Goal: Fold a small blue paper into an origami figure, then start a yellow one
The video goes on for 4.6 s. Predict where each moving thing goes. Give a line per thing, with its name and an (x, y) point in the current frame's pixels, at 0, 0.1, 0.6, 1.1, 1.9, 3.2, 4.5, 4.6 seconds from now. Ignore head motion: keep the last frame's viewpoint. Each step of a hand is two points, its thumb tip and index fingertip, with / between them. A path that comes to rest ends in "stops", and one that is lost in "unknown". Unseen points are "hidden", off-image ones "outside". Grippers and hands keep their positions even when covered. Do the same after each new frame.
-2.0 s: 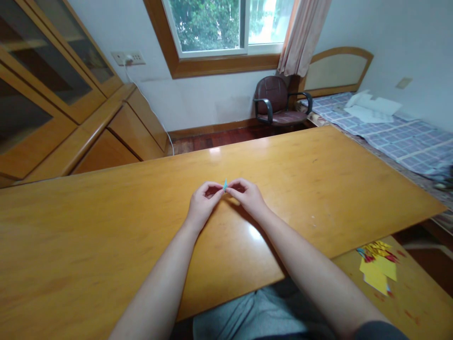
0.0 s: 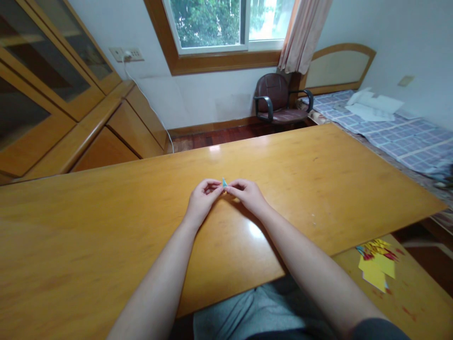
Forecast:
left hand: (225, 188)/(220, 185) (224, 188)/(219, 185) (226, 189)/(221, 184) (223, 188)/(222, 188) (225, 188)/(224, 191) (228, 192)/(226, 196) stops

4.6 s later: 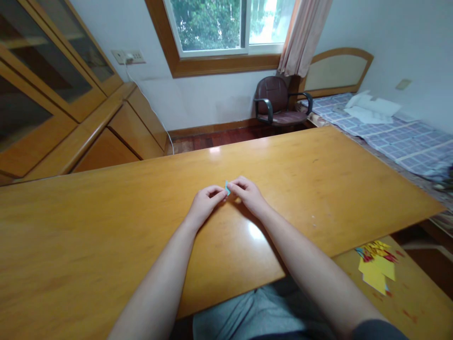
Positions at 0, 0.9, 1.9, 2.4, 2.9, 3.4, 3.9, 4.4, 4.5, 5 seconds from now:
left hand: (228, 194)/(227, 197) (217, 186)/(221, 191) (220, 186)/(221, 180) (219, 187)/(218, 184) (219, 185)/(216, 185) (219, 186)/(217, 183) (219, 186)/(217, 182) (222, 189)/(222, 185) stops

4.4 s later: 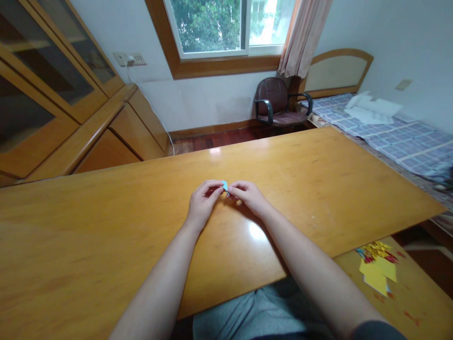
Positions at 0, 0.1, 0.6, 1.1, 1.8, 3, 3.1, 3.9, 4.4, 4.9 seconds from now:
right hand: (228, 190)/(228, 194) (227, 190)/(228, 194) (228, 190)/(230, 182) (230, 187)/(231, 187) (229, 189)/(231, 188) (228, 190)/(229, 189) (228, 189)/(228, 190) stops

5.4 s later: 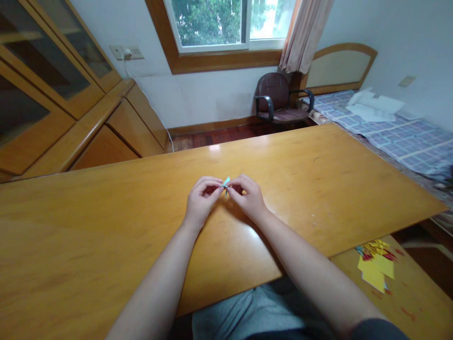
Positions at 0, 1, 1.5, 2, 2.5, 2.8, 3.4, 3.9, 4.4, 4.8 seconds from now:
right hand: (229, 189)/(226, 189) (229, 188)/(227, 189) (229, 190)/(225, 191) (229, 191)/(225, 191) (231, 191)/(226, 190) (227, 188)/(229, 186) (226, 189)/(230, 184) (227, 190)/(231, 178) stops

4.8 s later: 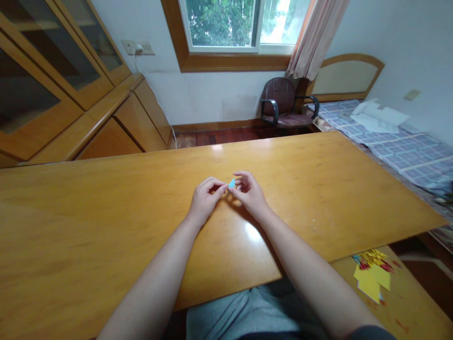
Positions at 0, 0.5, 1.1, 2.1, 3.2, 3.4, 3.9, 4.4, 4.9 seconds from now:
right hand: (229, 190)/(235, 176) (229, 190)/(236, 177) (230, 189)/(239, 179) (230, 188)/(238, 177) (229, 188)/(230, 187) (229, 187)/(230, 188) (227, 190)/(230, 190) (227, 191)/(230, 194) (226, 193)/(231, 196)

